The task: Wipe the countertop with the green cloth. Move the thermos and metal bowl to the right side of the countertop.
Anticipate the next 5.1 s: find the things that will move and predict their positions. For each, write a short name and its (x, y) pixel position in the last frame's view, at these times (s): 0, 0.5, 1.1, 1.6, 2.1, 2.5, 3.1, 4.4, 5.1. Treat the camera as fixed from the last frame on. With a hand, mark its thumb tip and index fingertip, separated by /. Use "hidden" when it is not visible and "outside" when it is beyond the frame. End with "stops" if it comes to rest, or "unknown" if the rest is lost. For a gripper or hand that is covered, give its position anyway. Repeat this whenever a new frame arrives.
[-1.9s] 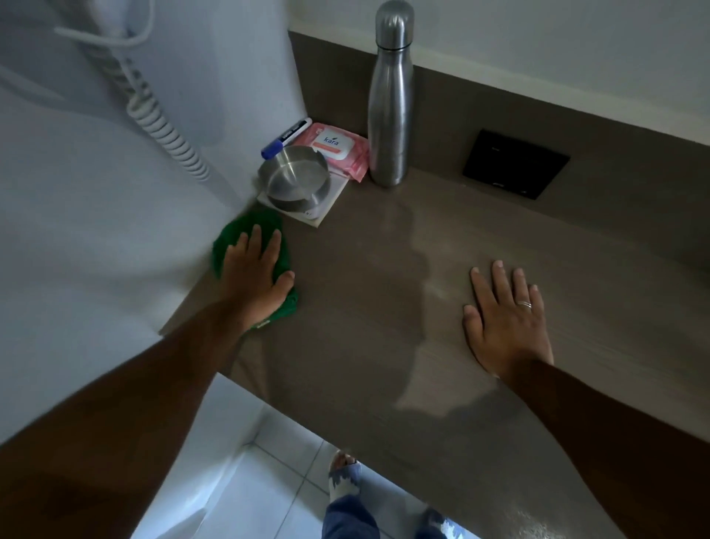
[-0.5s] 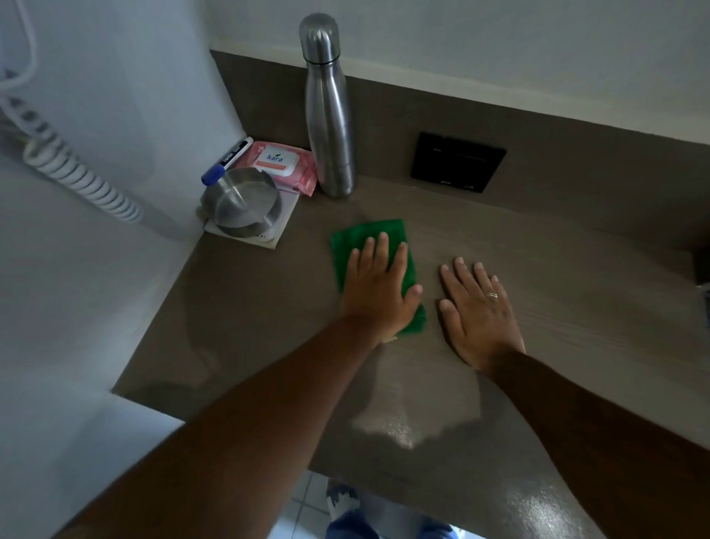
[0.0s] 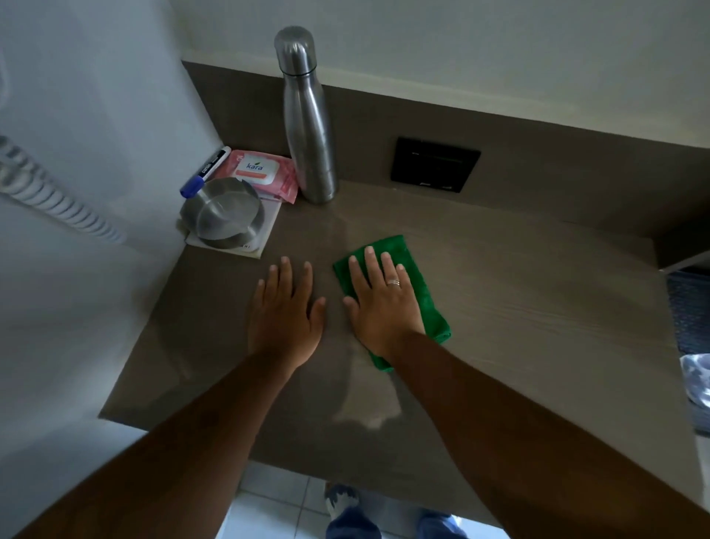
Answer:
green cloth: (393, 300) (502, 285) (407, 437) (456, 449) outside outside outside stops
steel thermos: (307, 122) (307, 122) (307, 122) (307, 122) (307, 122) (307, 122) (307, 122) (319, 135) outside
round metal bowl: (223, 212) (223, 212) (223, 212) (223, 212) (223, 212) (223, 212) (223, 212) (237, 216) (518, 245)
left hand: (320, 300)/(303, 267) (318, 299)/(302, 264) (371, 334)/(368, 288) (446, 392)/(440, 378) outside outside (699, 425)/(689, 413) (256, 254)/(251, 249) (524, 294)/(531, 293)
right hand: (355, 303)/(366, 263) (469, 264)/(505, 246) (444, 450)/(453, 402) (519, 471)/(511, 459) outside outside outside (311, 98)/(330, 65) outside

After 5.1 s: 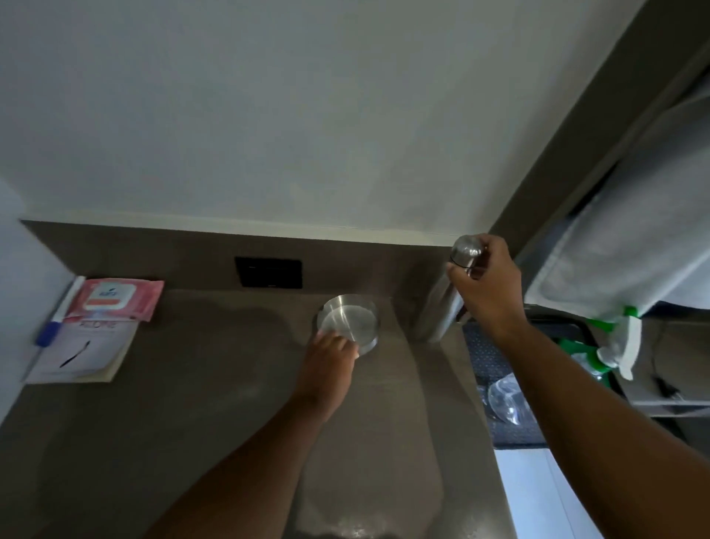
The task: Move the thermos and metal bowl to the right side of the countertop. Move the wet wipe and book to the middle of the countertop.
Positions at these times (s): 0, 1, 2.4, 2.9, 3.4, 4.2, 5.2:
round metal bowl: (347, 323) (404, 312) (397, 310) (397, 310) (397, 310) (397, 310) hidden
pink wet wipes pack: (115, 299) (115, 299) (133, 301) (245, 309) (269, 306) (272, 291) hidden
white marker with blue cap: (61, 311) (61, 311) (61, 311) (61, 311) (61, 311) (174, 324) (89, 327)
left hand: (351, 365)/(353, 363) (394, 352)/(404, 344) (129, 307)/(128, 296) (238, 333)/(243, 310) (260, 329)/(247, 297) (176, 340)/(163, 343) (70, 337)/(65, 341)
right hand: (447, 268)/(468, 241) (480, 258)/(487, 223) (180, 310)/(167, 314) (281, 325)/(273, 330) (277, 331)/(283, 305) (187, 313)/(174, 308) (98, 303)/(83, 298)

